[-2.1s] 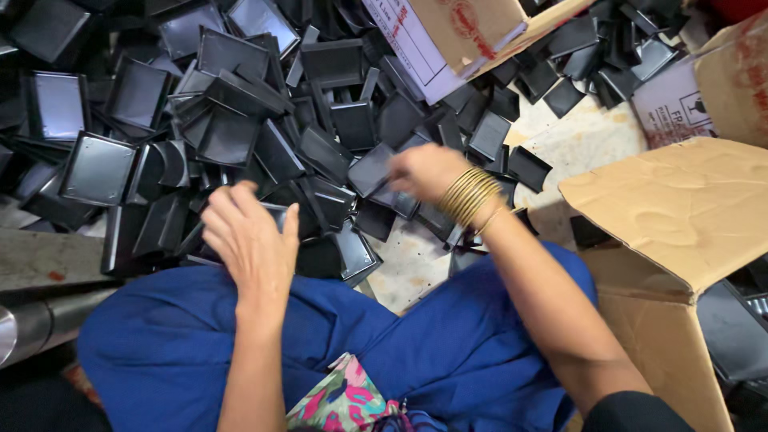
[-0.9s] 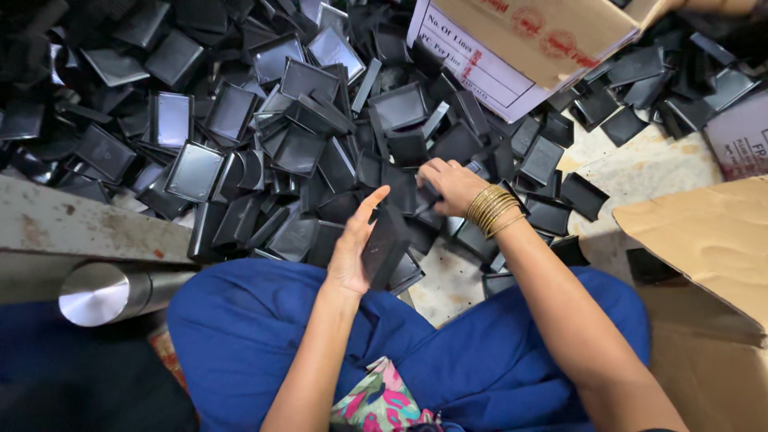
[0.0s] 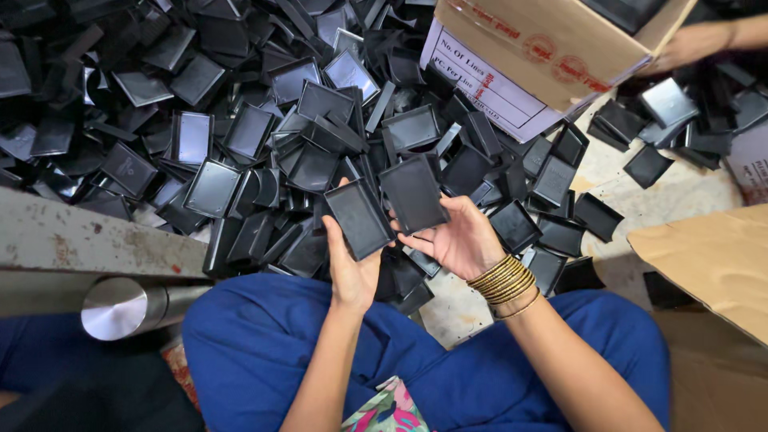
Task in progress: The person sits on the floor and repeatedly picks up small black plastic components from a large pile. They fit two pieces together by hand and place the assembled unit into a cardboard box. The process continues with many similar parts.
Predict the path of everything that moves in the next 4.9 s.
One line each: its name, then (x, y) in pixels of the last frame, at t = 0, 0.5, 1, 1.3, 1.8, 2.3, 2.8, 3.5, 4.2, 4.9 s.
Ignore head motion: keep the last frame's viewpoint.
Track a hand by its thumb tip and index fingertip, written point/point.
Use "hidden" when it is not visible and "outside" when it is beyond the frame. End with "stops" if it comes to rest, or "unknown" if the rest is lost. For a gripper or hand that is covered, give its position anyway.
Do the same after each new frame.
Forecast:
black plastic tray half: (358, 218) (364, 224) (371, 230) (359, 264) outside hidden hidden hidden hidden hidden
black plastic cover half: (413, 193) (379, 218) (377, 227) (364, 259) outside hidden hidden hidden hidden hidden
ribbed black plastic half: hidden hidden hidden hidden hidden hidden (361, 229) (394, 209) (360, 232) (373, 225)
black plastic cover half: hidden hidden hidden (413, 186) (413, 186) (410, 184) (487, 106) (497, 147) (380, 220) (380, 222)
left hand: (327, 219)/(348, 186) (349, 220)/(353, 187) (336, 225)/(347, 201) (311, 208)/(319, 235) (280, 219)/(300, 197) (361, 215)/(366, 212) (364, 241)/(355, 240) (358, 202)/(372, 187) (324, 204)/(359, 182) (341, 211)/(352, 180)
right hand: (445, 197)/(408, 190) (387, 253)/(391, 203) (382, 249)/(390, 207) (368, 286)/(367, 252) (519, 93)/(519, 62) (411, 213)/(418, 179) (482, 150)/(504, 112) (526, 153)/(481, 141) (384, 256)/(390, 206) (378, 260)/(385, 207)

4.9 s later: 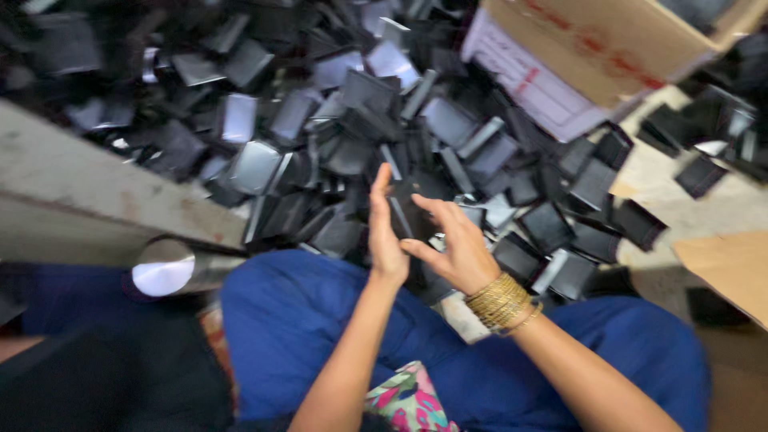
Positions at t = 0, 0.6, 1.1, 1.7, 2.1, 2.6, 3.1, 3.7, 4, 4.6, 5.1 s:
ribbed black plastic half: (403, 214) (387, 236) (560, 26) hidden hidden hidden hidden hidden hidden hidden hidden
black plastic cover half: (410, 210) (391, 232) (570, 22) hidden hidden hidden hidden hidden hidden hidden hidden
black plastic tray half: hidden hidden hidden (546, 164) (420, 207) (406, 203) (401, 198) (409, 205) (404, 207) (374, 236) (568, 20)
black plastic cover half: hidden hidden hidden hidden hidden (477, 190) (422, 199) (421, 201) (411, 204) (377, 233) (571, 18)
left hand: (373, 197)/(386, 168) (334, 194)/(366, 220) (324, 192)/(354, 174) (399, 191)/(408, 198) (422, 197)/(431, 189) (376, 187)/(403, 169) (393, 189)/(402, 166) (389, 192)/(407, 170) (372, 193)/(389, 168) (324, 193)/(347, 213) (345, 195)/(360, 183)
right hand: (405, 248)/(417, 196) (397, 262)/(398, 230) (570, 94)/(584, 44) (544, 169)/(577, 145) (452, 195)/(438, 176) (493, 190)/(496, 179) (413, 226)/(439, 207) (415, 232)/(431, 169) (409, 232)/(418, 166) (394, 261)/(399, 238) (572, 116)/(575, 81)

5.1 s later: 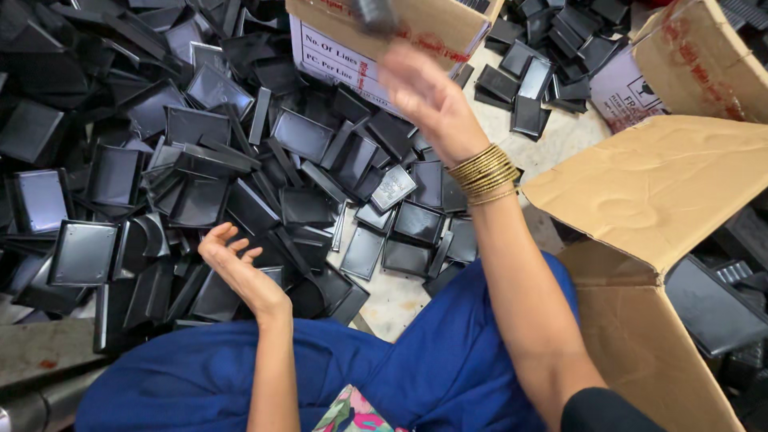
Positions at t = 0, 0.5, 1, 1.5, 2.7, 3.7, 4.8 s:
black plastic tray half: (374, 12) (354, 103) (351, 100) hidden hidden hidden hidden
black plastic cover half: (377, 10) (354, 101) (350, 98) hidden hidden hidden hidden
ribbed black plastic half: hidden hidden hidden hidden hidden (265, 230) (293, 226)
black plastic cover half: hidden hidden hidden hidden hidden (335, 236) (302, 225)
left hand: (212, 247)/(230, 226) (271, 225)/(280, 223) (333, 225)/(334, 221) (336, 225)/(337, 222) (314, 239)/(317, 235) (252, 236)/(264, 214) (286, 231)/(283, 197)
right hand: (404, 103)/(397, 70) (393, 215)/(395, 175) (356, 126)/(357, 94) (418, 45)/(434, 43) (375, 234)/(372, 177) (349, 236)/(332, 213) (316, 266)/(316, 228)

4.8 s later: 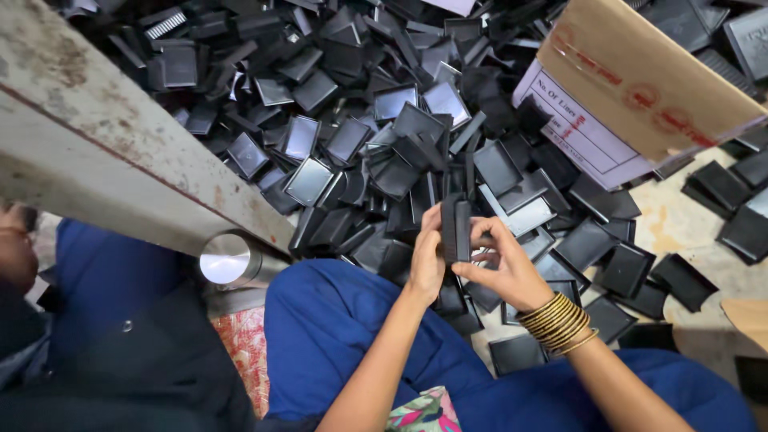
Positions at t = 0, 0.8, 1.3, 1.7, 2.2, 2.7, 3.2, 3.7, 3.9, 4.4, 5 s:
ribbed black plastic half: (449, 229) (443, 238) (440, 233) (426, 249) hidden hidden hidden hidden hidden hidden hidden
black plastic cover half: (462, 230) (448, 233) (444, 231) (430, 247) hidden hidden hidden hidden hidden hidden hidden
left hand: (442, 230)/(452, 202) (411, 218)/(424, 190) (395, 216)/(410, 208) (385, 214)/(407, 227) (530, 372)/(547, 370) (531, 376)/(541, 370) (546, 357)/(557, 344) (528, 341)/(531, 312) (530, 309)/(517, 266) (552, 364)/(584, 359) (479, 248)/(479, 235)
right hand: (457, 270)/(472, 238) (443, 271)/(455, 213) (439, 263)/(450, 231) (448, 272)/(454, 239) (681, 274)/(687, 277) (713, 351)/(734, 348) (609, 244)/(599, 232) (621, 278)/(652, 275) (604, 270)/(602, 266) (654, 328)/(652, 315) (620, 225)/(649, 186)

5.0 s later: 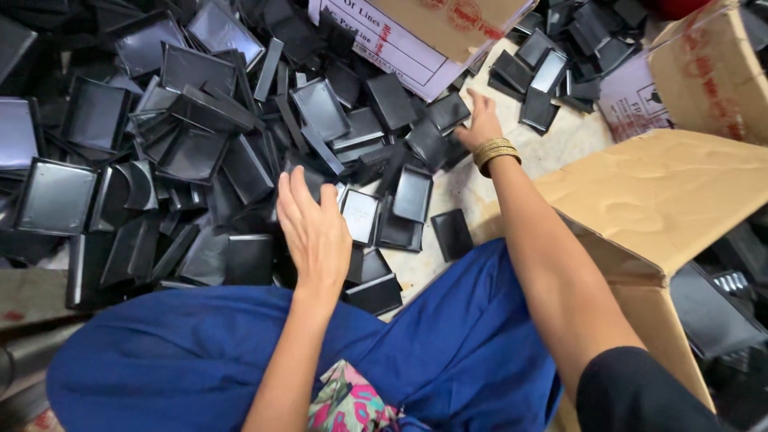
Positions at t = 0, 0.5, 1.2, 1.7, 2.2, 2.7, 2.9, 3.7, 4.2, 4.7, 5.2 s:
small black plastic case: (448, 113) (438, 139) (465, 151) stops
black plastic tray half: hidden hidden (240, 197) (232, 199) (269, 195) (277, 200) (278, 199) (274, 243) hidden hidden hidden
black plastic cover half: hidden hidden hidden (372, 135) (340, 130) (292, 187) (285, 191) (276, 239) hidden hidden hidden
black plastic tray half: hidden hidden hidden hidden hidden hidden hidden (308, 198) (308, 198) (316, 190) (255, 190)
left hand: (333, 202)/(327, 189) (309, 194)/(305, 183) (216, 177)/(225, 165) (175, 186)/(206, 150) (220, 181)/(246, 149) (241, 182)/(256, 144) (238, 183)/(253, 146) (164, 205)/(228, 226) (163, 212)/(182, 177) (338, 207)/(313, 168) (209, 183)/(238, 142)
right hand: (451, 130)/(463, 87) (434, 162)/(445, 118) (316, 226)/(283, 193) (369, 151)/(361, 129) (375, 142)/(343, 124) (310, 222)/(303, 166) (301, 231)/(295, 169) (291, 265)/(281, 233) (409, 31)/(409, 15) (387, 107)/(389, 89) (385, 166)/(396, 129)

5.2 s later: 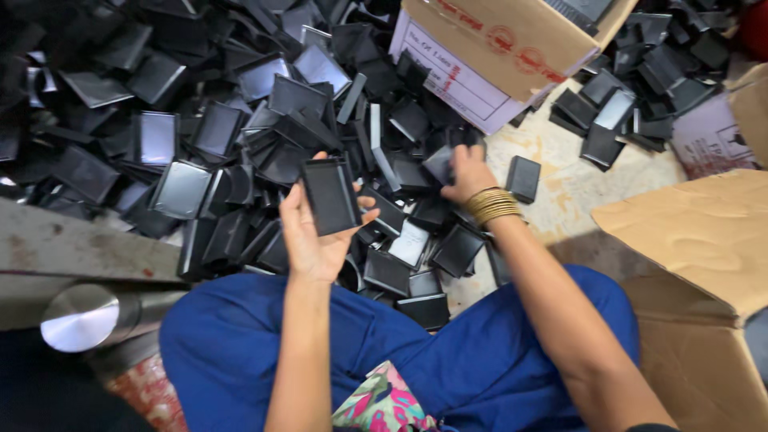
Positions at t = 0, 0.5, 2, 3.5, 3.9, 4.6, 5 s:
black plastic tray half: (331, 196) (347, 196) (346, 235) hidden hidden hidden hidden
black plastic cover half: (442, 164) (419, 157) (348, 230) hidden hidden hidden hidden
ribbed black plastic piece: hidden hidden hidden (446, 154) (469, 153) stops
black plastic cover half: hidden hidden (414, 172) (414, 172) (406, 170) (358, 196) (349, 195)
left hand: (297, 185)/(322, 155) (323, 184)/(333, 155) (281, 199)/(315, 222) (339, 191)/(339, 174) (302, 189)/(327, 165) (310, 190)/(337, 168) (303, 191)/(325, 164)
right hand: (442, 190)/(455, 156) (439, 171)/(412, 138) (360, 251)/(355, 220) (451, 157)/(457, 141) (419, 183)/(409, 162) (367, 225)/(368, 169) (353, 232)/(356, 169)

